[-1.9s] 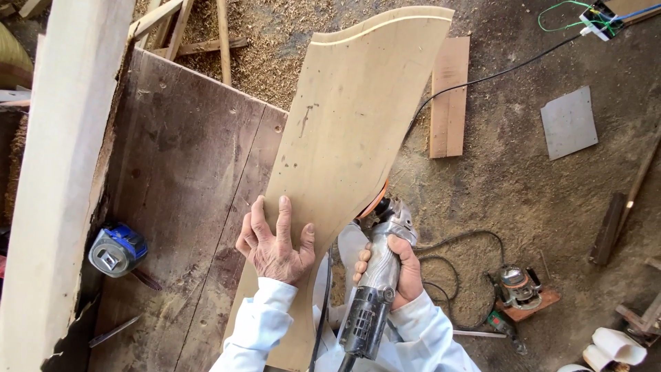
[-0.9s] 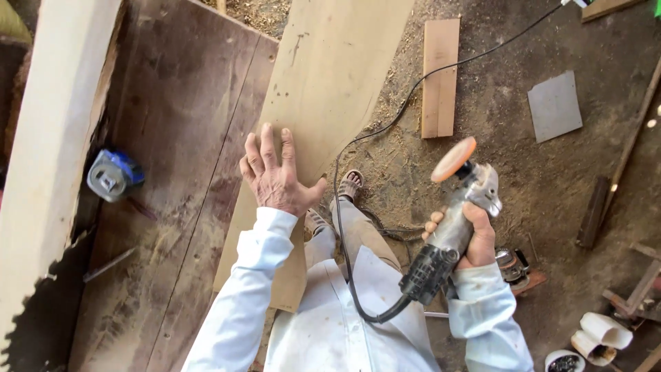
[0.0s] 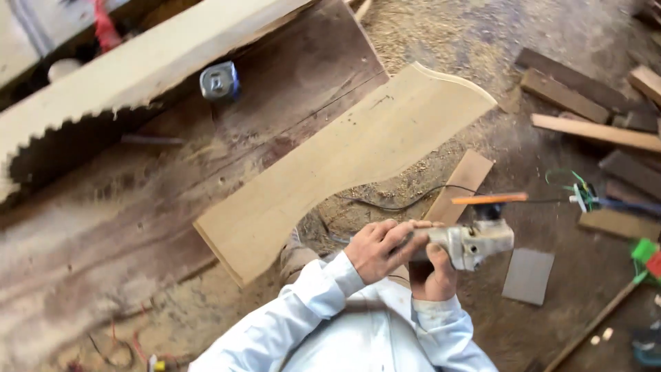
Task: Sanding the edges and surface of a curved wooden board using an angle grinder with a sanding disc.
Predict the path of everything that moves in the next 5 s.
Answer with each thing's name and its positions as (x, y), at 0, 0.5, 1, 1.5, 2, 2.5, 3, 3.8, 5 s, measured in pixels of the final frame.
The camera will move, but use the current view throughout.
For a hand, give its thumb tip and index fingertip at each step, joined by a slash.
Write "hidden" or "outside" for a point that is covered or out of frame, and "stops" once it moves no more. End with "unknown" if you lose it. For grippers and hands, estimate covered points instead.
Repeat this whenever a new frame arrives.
angle grinder with orange sanding disc: (460, 243) (413, 202) (271, 230) (296, 343) (390, 254) (388, 217) (373, 213) (381, 206) (418, 202)
curved light wooden board: (341, 160) (341, 160) (341, 160) (338, 167) (337, 166) (330, 165) (329, 170) stops
left hand: (408, 248)/(422, 236) (390, 235)/(370, 203) (314, 236)/(259, 230) (316, 320)/(288, 320) (376, 252)/(380, 238) (370, 217)/(372, 212) (353, 219)/(354, 212) (362, 208)/(362, 202) (406, 197)/(399, 193)
right hand: (429, 248)/(429, 224) (400, 241)/(407, 244) (355, 218)/(334, 193) (342, 145)/(314, 130) (343, 140)/(316, 133) (339, 138)/(314, 132) stops

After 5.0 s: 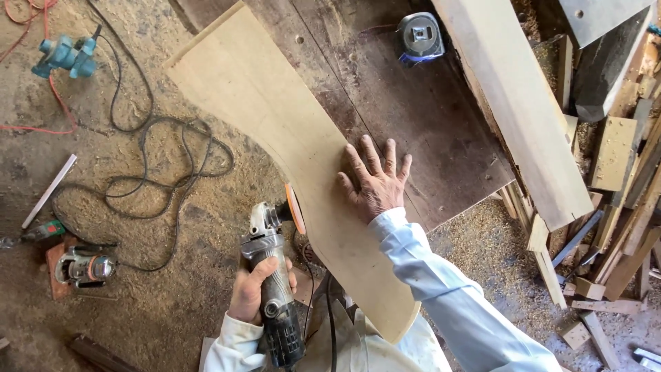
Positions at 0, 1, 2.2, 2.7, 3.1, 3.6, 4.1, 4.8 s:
angle grinder with orange sanding disc: (272, 274) (278, 308) (273, 245) (269, 248) (268, 243) (280, 249) (286, 276) (297, 324)
curved light wooden board: (308, 165) (311, 164) (327, 143) (327, 144) (323, 144) (323, 147) (327, 147) (321, 152)
left hand: (276, 261)/(282, 250) (288, 300)/(268, 268) (272, 232)/(251, 208) (268, 232)/(247, 207) (270, 226)/(247, 202) (284, 232)/(260, 204) (291, 263)/(272, 230) (303, 313)/(278, 273)
right hand: (341, 176)/(348, 146) (341, 174)/(349, 144) (358, 169)/(361, 136) (355, 178)/(361, 145) (353, 178)/(356, 146) stops

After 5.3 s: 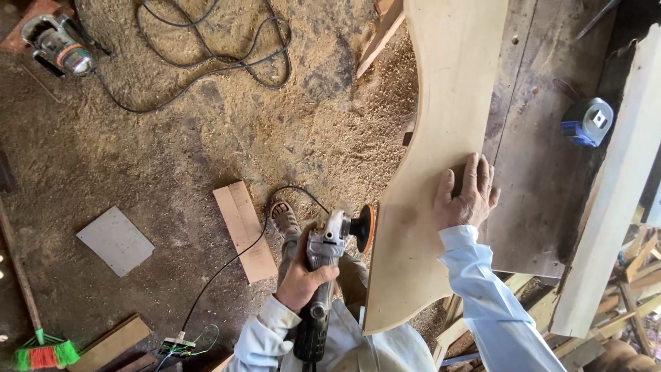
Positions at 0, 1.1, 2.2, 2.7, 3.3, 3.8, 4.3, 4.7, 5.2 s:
angle grinder with orange sanding disc: (323, 274) (149, 169) outside (398, 224) (279, 104) (328, 120) (340, 154) (344, 159) (347, 155)
curved light wooden board: (449, 143) (452, 160) (450, 169) (450, 169) (451, 185) (425, 231) (423, 242) stops
left hand: (336, 272)/(318, 224) (163, 169)/(183, 169) (530, 13)/outside (453, 88)/(482, 117) (411, 103)/(448, 143) (420, 169)/(439, 192) (419, 176)/(440, 202) (419, 174)/(440, 200) (416, 171)/(439, 199)
right hand: (447, 175)/(474, 154) (404, 139)/(434, 139) outside (404, 219)/(402, 225) (276, 124)/(293, 133) (322, 145)/(342, 140) (334, 186)/(355, 174) (336, 193)/(360, 178) (338, 186)/(362, 173)

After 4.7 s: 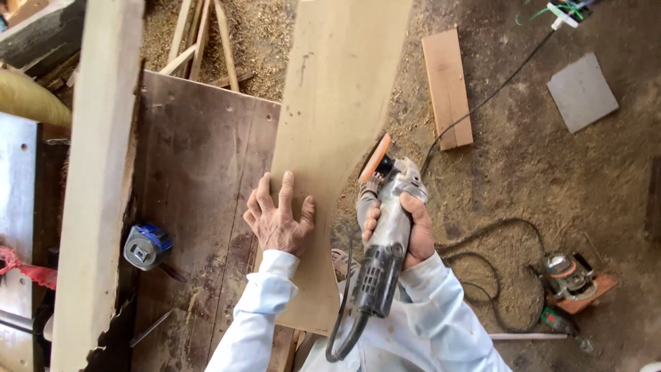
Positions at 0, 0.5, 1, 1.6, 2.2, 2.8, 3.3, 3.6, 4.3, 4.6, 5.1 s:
angle grinder with orange sanding disc: (391, 229) (387, 231) (377, 253) (376, 253) (378, 281) (384, 308) (382, 330) (382, 325) (381, 270) (386, 229) (382, 254)
curved light wooden board: (322, 145) (322, 143) (320, 146) (321, 144) (310, 155) (314, 162) (316, 167) (317, 163) stops
right hand: (403, 197)/(374, 205) (397, 201)/(370, 209) (382, 220)/(358, 231) (382, 221)/(357, 233) (375, 251)/(358, 263) (373, 286)/(364, 302) (377, 310)/(368, 325) (372, 303)/(365, 317) (378, 244)/(363, 255) (390, 202)/(369, 207) (379, 230)/(361, 239)

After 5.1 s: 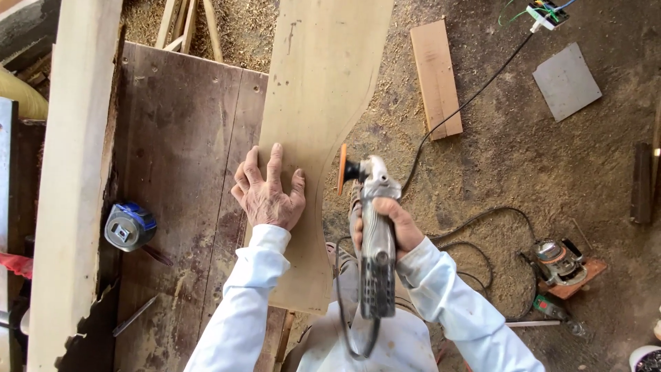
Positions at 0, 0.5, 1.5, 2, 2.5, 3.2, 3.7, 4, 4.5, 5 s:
angle grinder with orange sanding disc: (377, 227) (387, 290) (528, 234) (425, 279) (268, 353) outside (241, 311) (264, 254) (251, 226) (246, 248)
curved light wooden board: (308, 126) (307, 128) (260, 161) (232, 229) (188, 280) (188, 266) (201, 255) (202, 271) (203, 262) (204, 272)
left hand: (301, 174)/(280, 148) (300, 173)/(280, 146) (226, 304)/(227, 269) outside outside outside outside outside outside outside
right hand: (373, 203)/(355, 214) (374, 275)/(372, 285) (531, 235)/(501, 225) (411, 298)/(407, 265) outside/(277, 355) outside (249, 359)/(261, 313) (277, 302)/(291, 255) (261, 274)/(285, 239) (258, 298)/(271, 244)

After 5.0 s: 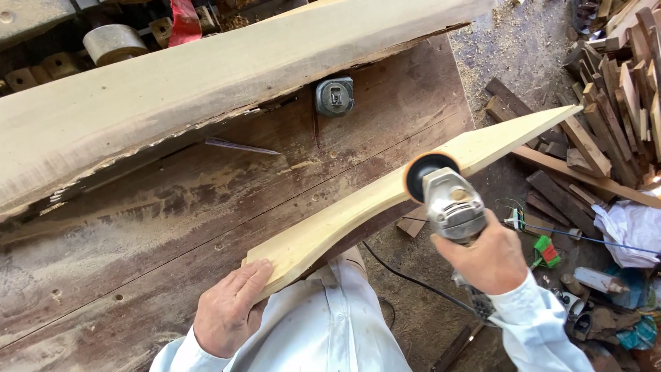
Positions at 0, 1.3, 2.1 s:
angle grinder with orange sanding disc: (452, 209) (363, 266) (446, 223)
right hand: (436, 241)/(462, 219) (366, 304)/(364, 275) (433, 254)/(460, 235)

